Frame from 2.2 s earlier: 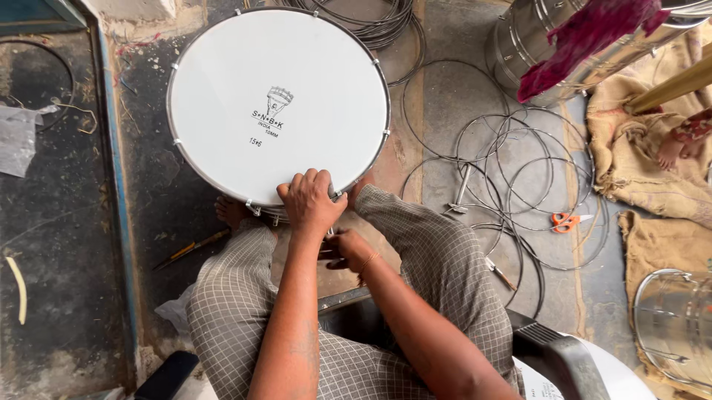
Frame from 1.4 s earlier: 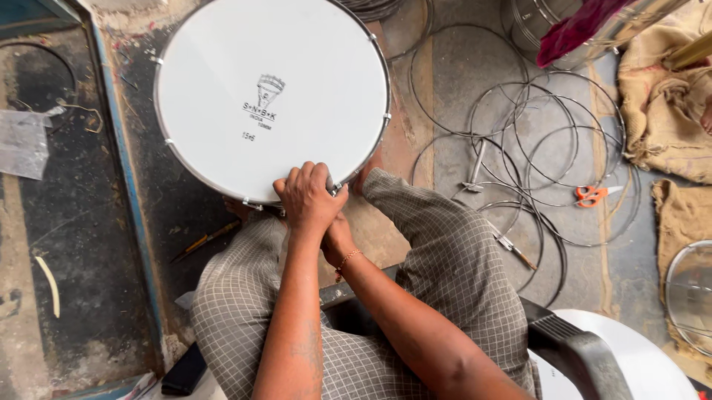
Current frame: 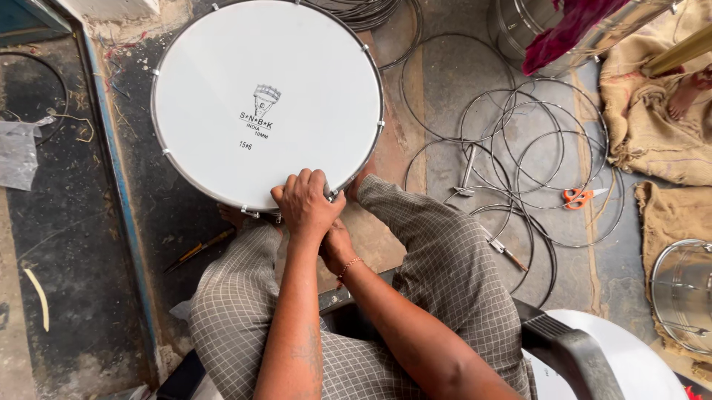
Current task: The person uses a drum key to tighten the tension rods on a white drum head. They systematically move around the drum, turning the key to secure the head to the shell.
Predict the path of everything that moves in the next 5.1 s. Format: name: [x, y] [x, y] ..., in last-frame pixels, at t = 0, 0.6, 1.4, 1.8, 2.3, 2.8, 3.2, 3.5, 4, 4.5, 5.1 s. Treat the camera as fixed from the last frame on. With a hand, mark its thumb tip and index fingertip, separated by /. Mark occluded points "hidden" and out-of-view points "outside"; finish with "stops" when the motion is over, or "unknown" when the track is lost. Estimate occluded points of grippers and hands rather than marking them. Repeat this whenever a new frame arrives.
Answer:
steel drum with white head: [267, 107] [261, 108] [283, 116] [273, 125] [269, 119] [263, 114] [263, 111] stops
small metal drum key wrench: hidden hidden [388, 158] [374, 186] [307, 235] [320, 225] [332, 231] [305, 233] [327, 218] [306, 229] hidden
left hand: [338, 196]/[322, 190] [334, 189]/[316, 184] [245, 199]/[240, 204] [273, 201]/[261, 207] [320, 213]/[301, 206] [314, 213]/[296, 207] [318, 209]/[298, 200] stops
right hand: [321, 219]/[315, 217] [361, 198]/[366, 198] [374, 154]/[375, 154] [377, 192]/[371, 189] [297, 247]/[298, 242] [320, 228]/[314, 233] [333, 240]/[331, 241] [295, 243]/[294, 235] [325, 215]/[339, 227] [299, 243]/[295, 234] [321, 217]/[332, 229]

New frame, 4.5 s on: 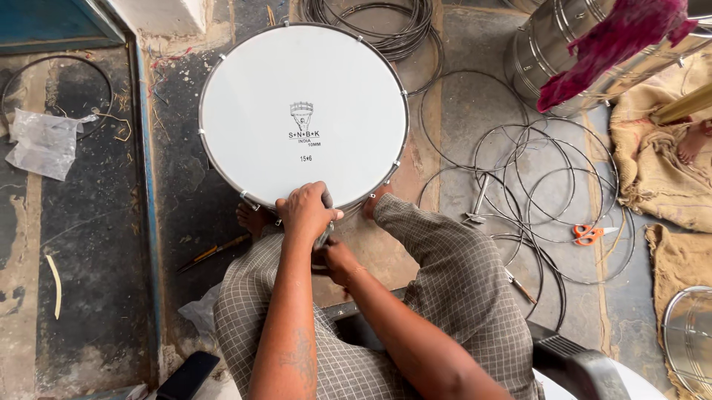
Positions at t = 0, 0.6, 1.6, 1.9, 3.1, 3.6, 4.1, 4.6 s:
small metal drum key wrench: [323, 238] hidden hidden [343, 248] [333, 240] [327, 236] [333, 231] [354, 236]
right hand: [315, 250]/[312, 242] [338, 227]/[348, 240] [343, 234]/[345, 242] [342, 252]/[339, 256] [327, 258]/[326, 256] [314, 244]/[314, 235] [330, 233]/[326, 242] [353, 246]/[353, 250]

